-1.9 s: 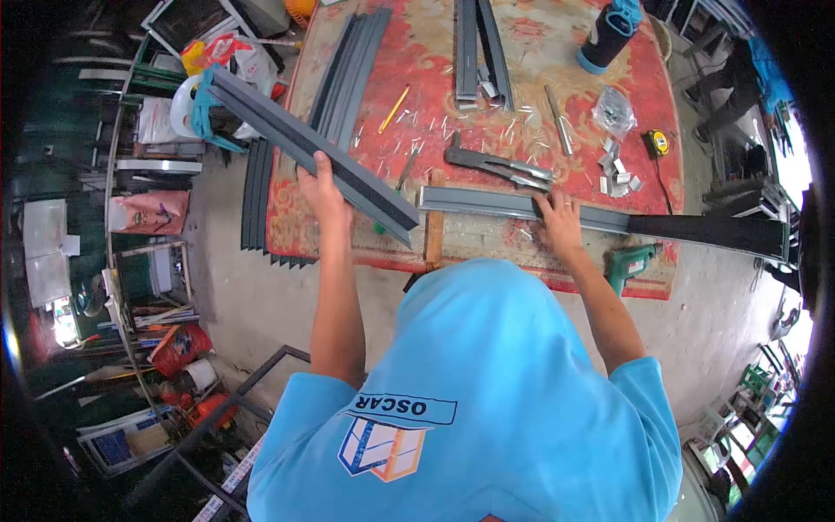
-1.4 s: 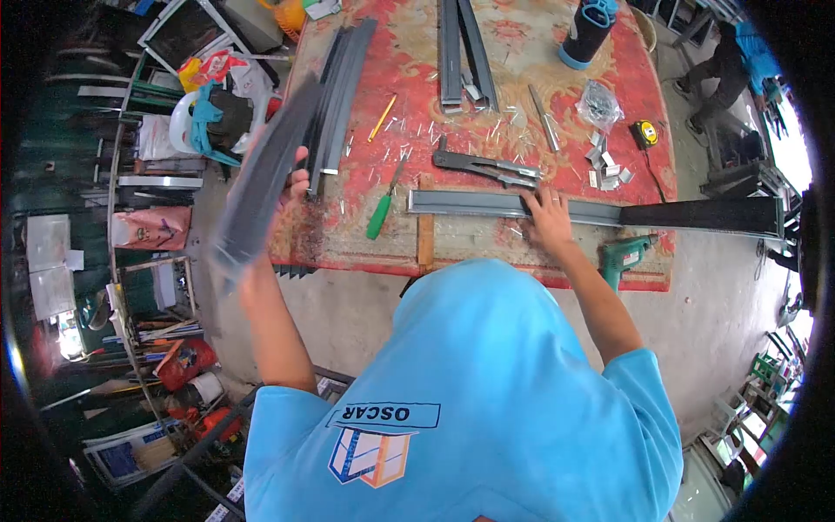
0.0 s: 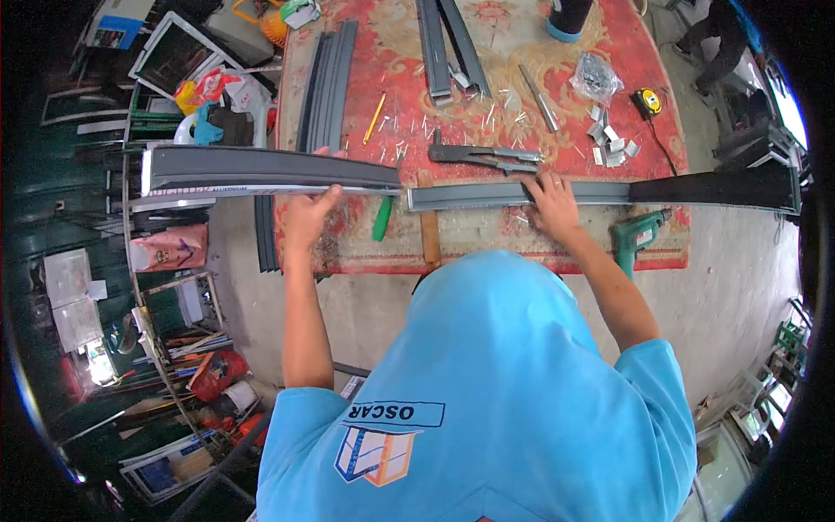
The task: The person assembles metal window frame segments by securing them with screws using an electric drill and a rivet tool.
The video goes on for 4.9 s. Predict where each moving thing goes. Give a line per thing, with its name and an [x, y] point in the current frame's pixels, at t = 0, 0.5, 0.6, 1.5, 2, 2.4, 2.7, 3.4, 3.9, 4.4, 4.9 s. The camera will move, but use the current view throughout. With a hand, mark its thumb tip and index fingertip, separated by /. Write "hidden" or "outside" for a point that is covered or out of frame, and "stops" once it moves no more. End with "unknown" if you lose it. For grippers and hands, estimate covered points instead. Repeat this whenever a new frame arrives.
straight dark grey metal frame segment: [287, 172] [303, 180] [307, 183] [326, 186] [313, 191] [304, 220] [305, 240] [314, 248] [317, 263] [318, 266] [308, 260]
L-shaped grey metal frame assembly: [596, 193] [602, 196] [602, 197] [611, 198] [607, 194] [595, 184] [585, 178] [577, 179] [573, 178] [559, 172] [563, 176]
left hand: [342, 187]/[325, 151] [362, 205]/[349, 166] [364, 206]/[352, 166] [387, 210]/[374, 172] [415, 215]/[408, 188] [417, 213]/[412, 187] [421, 213]/[416, 189] [417, 213]/[416, 187] [409, 215]/[409, 191] [404, 205]/[410, 192] [398, 206]/[406, 194]
right hand: [536, 209]/[525, 178] [538, 209]/[526, 177] [537, 207]/[526, 178] [539, 207]/[527, 179] [539, 205]/[526, 177] [537, 208]/[525, 175] [534, 208]/[525, 173] [532, 209]/[524, 173] [533, 208]/[525, 172] [443, 219]/[438, 171] [412, 215]/[401, 181]

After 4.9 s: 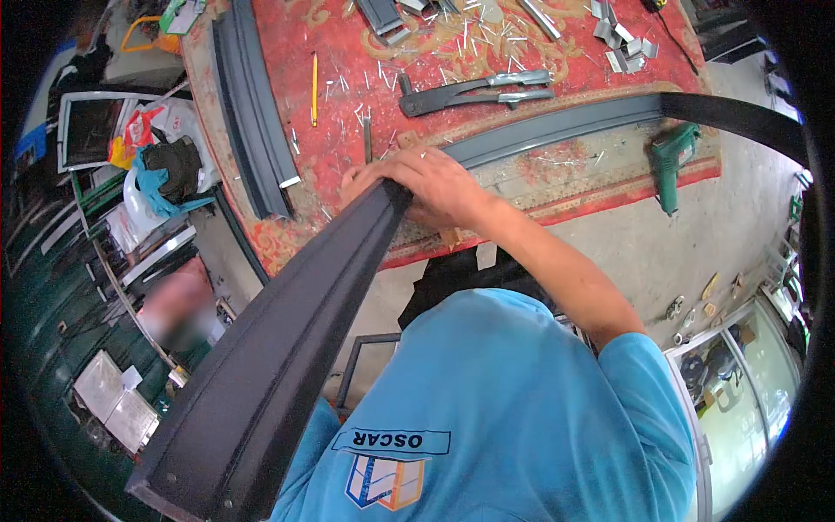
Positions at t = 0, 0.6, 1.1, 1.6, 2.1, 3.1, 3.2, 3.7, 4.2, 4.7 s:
straight dark grey metal frame segment: [308, 298] [303, 283] [310, 290] [318, 292] [314, 292] [307, 273] [310, 274] [321, 277] [308, 276] [313, 294]
L-shaped grey metal frame assembly: [611, 112] [620, 111] [623, 110] [629, 108] [625, 110] stops
green electric drill: [673, 151] [673, 151] [673, 151] [673, 151] [673, 151] [673, 151] [673, 151] [674, 146] [678, 145] [659, 251]
left hand: [386, 187]/[390, 168] [415, 195]/[404, 160] [416, 194]/[407, 157] [422, 183]/[411, 162] [415, 181]/[410, 165] [426, 187]/[411, 154] [427, 186]/[412, 153] [428, 182]/[411, 151] [430, 185]/[420, 153] [435, 184]/[419, 153]
right hand: [411, 204]/[382, 169] [457, 176]/[432, 148] [465, 174]/[442, 145] [434, 192]/[408, 152] [435, 188]/[404, 156] [583, 177]/[581, 164] [575, 179]/[572, 167] [650, 162]/[670, 146] [658, 146]/[696, 151] [668, 279]/[662, 249]

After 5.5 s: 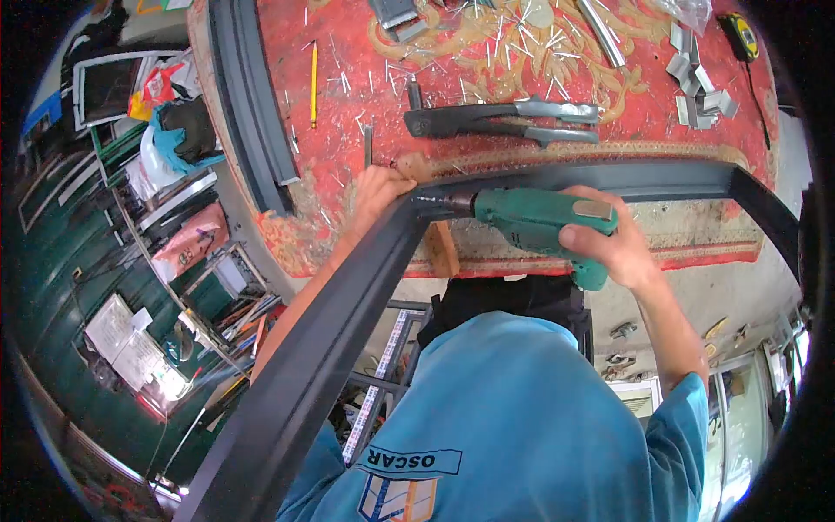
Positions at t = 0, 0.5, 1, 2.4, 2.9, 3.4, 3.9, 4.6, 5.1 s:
green electric drill: [539, 222] [529, 216] [526, 198] [527, 203] [523, 201] [523, 203] [521, 192] [519, 190] [512, 197]
right hand: [560, 236]/[558, 204] [547, 229]/[545, 202] [542, 204]/[544, 188] [541, 222]/[540, 183] [541, 224]/[538, 193] [546, 229]/[532, 190] [544, 207]/[537, 175] [535, 206]/[539, 179] [533, 220]/[530, 175]

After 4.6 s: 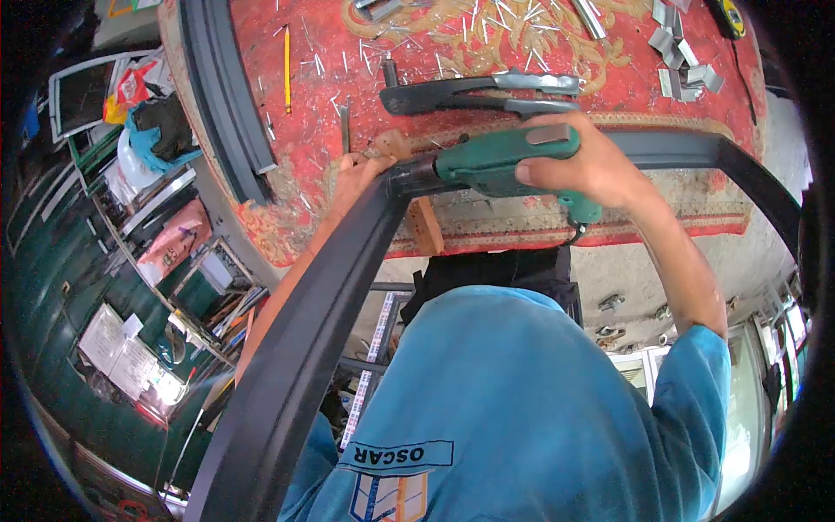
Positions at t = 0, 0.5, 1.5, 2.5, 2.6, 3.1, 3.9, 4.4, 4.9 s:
straight dark grey metal frame segment: [321, 309] [318, 303] [293, 334] [265, 361] [262, 357] [260, 381] [257, 394] [248, 426] [260, 437]
green electric drill: [501, 162] [492, 166] [526, 217] [523, 321] [516, 325] [523, 336] [513, 370] [414, 503] [471, 425]
left hand: [397, 184]/[393, 160] [391, 184]/[391, 161] [391, 193]/[387, 163] [395, 190]/[391, 163] [394, 188]/[390, 162] [400, 193]/[393, 170] [402, 194]/[400, 177] [395, 204]/[394, 181] [397, 207]/[370, 174]
right hand: [519, 177]/[521, 151] [518, 192]/[512, 148] [517, 199]/[513, 168] [516, 194]/[509, 173] [512, 210]/[506, 185] [519, 194]/[516, 175] [519, 195]/[516, 183] [560, 219]/[548, 203] [617, 346]/[635, 295]

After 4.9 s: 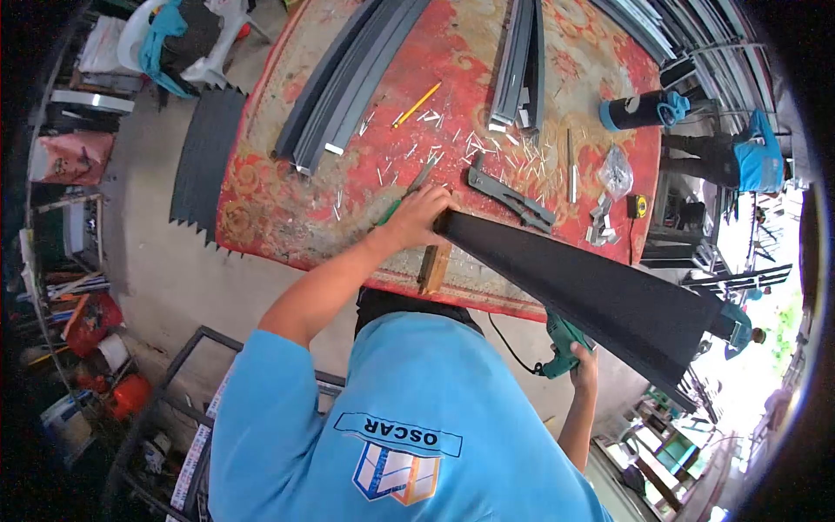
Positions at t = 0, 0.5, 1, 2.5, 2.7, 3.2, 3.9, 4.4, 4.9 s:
straight dark grey metal frame segment: [568, 281] [593, 293] [551, 265] [578, 288] stops
green electric drill: [569, 337] [575, 315] [579, 299] [602, 295] stops
black hand rivet tool with grey handles: [506, 197] [506, 197] [506, 197] [502, 195] [507, 193] [575, 193] [606, 191] [575, 201] [568, 196]
small silver rivet: hidden hidden hidden hidden hidden hidden [510, 129] [561, 123] [555, 121]
left hand: [445, 240]/[455, 208] [443, 242]/[459, 211] [450, 237]/[453, 216] [421, 158]/[420, 141] [469, 145]/[469, 133] [489, 144]/[485, 139] [504, 128]/[502, 126] [555, 106]/[555, 118] [549, 103]/[550, 114]
right hand: [575, 344]/[573, 325] [567, 299]/[584, 304] [555, 294]/[584, 310] [512, 207]/[519, 182] [517, 210]/[519, 185] [573, 218]/[578, 209] [606, 226]/[607, 212] [572, 241]/[565, 212] [565, 240]/[555, 210]

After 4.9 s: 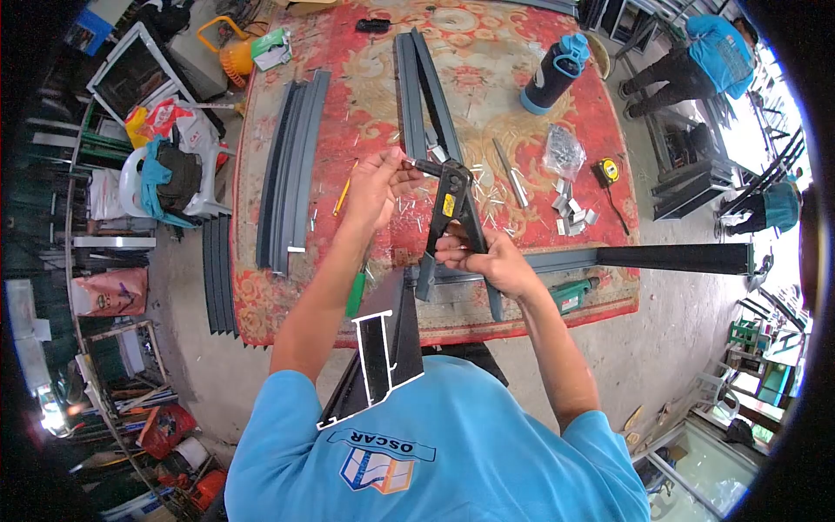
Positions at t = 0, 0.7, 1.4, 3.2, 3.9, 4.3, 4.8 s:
straight dark grey metal frame segment: [391, 320] [391, 320] [290, 333] hidden hidden hidden [317, 345]
black hand rivet tool with grey handles: [455, 219] [469, 225] [454, 310] [440, 302] [440, 300] [436, 302] [473, 252]
left hand: [393, 150]/[403, 158] [410, 162]/[425, 166] [396, 293]/[390, 272] unknown
right hand: [463, 261]/[447, 238] [462, 257]/[458, 236] [456, 312]/[456, 309] [438, 312]/[434, 318] [438, 308]/[434, 317] [427, 310]/[424, 317] [473, 265]/[483, 260]

